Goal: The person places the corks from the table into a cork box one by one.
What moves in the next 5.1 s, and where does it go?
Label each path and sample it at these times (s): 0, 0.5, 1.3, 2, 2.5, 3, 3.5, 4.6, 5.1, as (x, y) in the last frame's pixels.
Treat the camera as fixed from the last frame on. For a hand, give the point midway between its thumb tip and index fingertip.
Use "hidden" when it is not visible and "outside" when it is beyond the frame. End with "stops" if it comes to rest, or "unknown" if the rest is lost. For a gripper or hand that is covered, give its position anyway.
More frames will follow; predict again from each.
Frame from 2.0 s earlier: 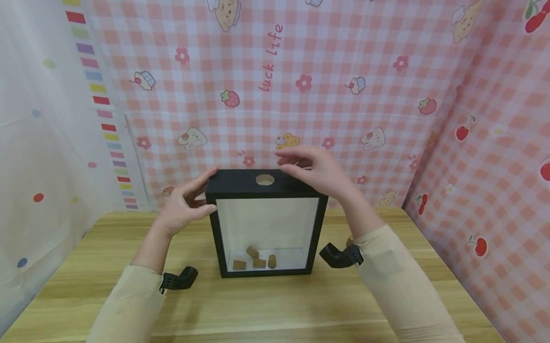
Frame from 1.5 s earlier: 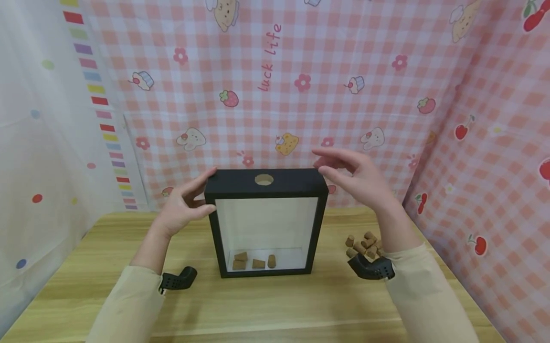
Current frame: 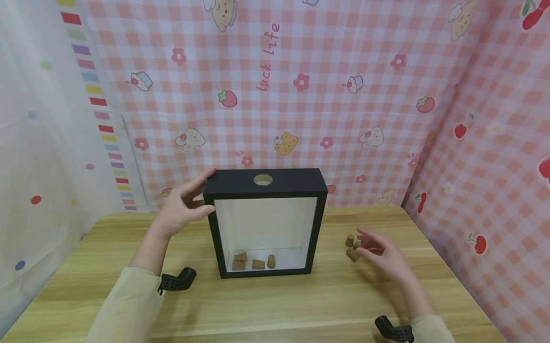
brown cork: (352, 254) (352, 254) (350, 254) (352, 253) (354, 220) (348, 182) (313, 170) (265, 227) (258, 251)
right hand: (352, 236) (349, 247) (346, 251) (349, 249) (352, 217) (348, 183) (315, 168) (265, 166) (289, 161)

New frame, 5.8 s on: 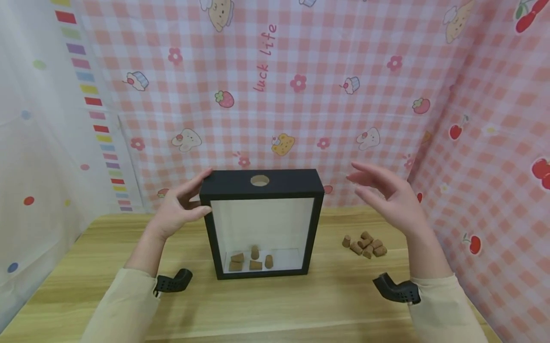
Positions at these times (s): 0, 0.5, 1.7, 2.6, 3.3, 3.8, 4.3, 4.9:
brown cork: (380, 252) (380, 252) (380, 252) (383, 252) (384, 254) (383, 259) (385, 260) (370, 227)
right hand: (349, 178) (369, 204) (379, 240) (377, 247) (375, 249) (374, 253) (376, 254) (365, 222)

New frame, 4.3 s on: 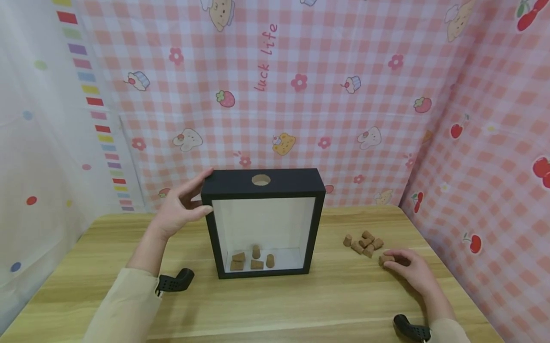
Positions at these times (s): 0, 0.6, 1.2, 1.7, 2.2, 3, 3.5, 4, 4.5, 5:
brown cork: (386, 259) (372, 226) (348, 180) (311, 170) (277, 174) (262, 237) (276, 255) stops
right hand: (377, 253) (366, 221) (346, 179) (310, 167) (274, 171) (263, 167) (301, 164) (343, 177) (358, 201) (371, 224)

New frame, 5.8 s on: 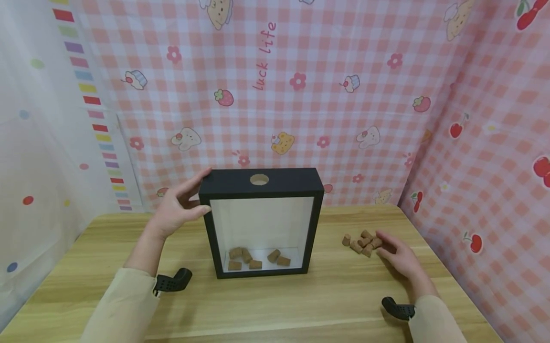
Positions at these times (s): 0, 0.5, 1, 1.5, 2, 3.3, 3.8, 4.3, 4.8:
brown cork: (376, 242) (377, 244) (379, 249) (385, 249) (370, 222) (290, 171) (265, 172) (257, 252) (257, 252)
right hand: (370, 237) (369, 240) (372, 244) (379, 242) (366, 218) (290, 168) (263, 167) (263, 164) (302, 162)

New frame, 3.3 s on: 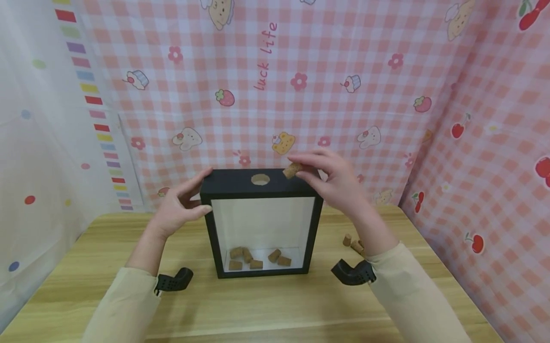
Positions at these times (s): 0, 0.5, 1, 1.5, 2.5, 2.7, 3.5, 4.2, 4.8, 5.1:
brown cork: (291, 171) (266, 172) (257, 252) stops
right hand: (291, 168) (264, 167) (264, 164) (303, 162) (366, 206) (366, 218) (363, 245) (362, 250) stops

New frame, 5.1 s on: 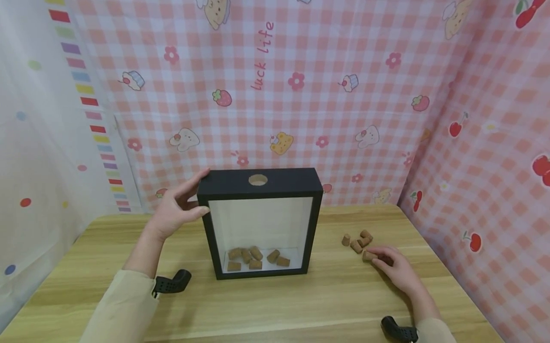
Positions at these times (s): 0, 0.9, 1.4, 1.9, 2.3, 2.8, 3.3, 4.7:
brown cork: (369, 256) (350, 214) (337, 174) (288, 171) (266, 173) (259, 200) (270, 249) (270, 249)
right hand: (364, 250) (347, 213) (335, 176) (289, 171) (268, 172) (262, 170) (280, 165) (359, 209)

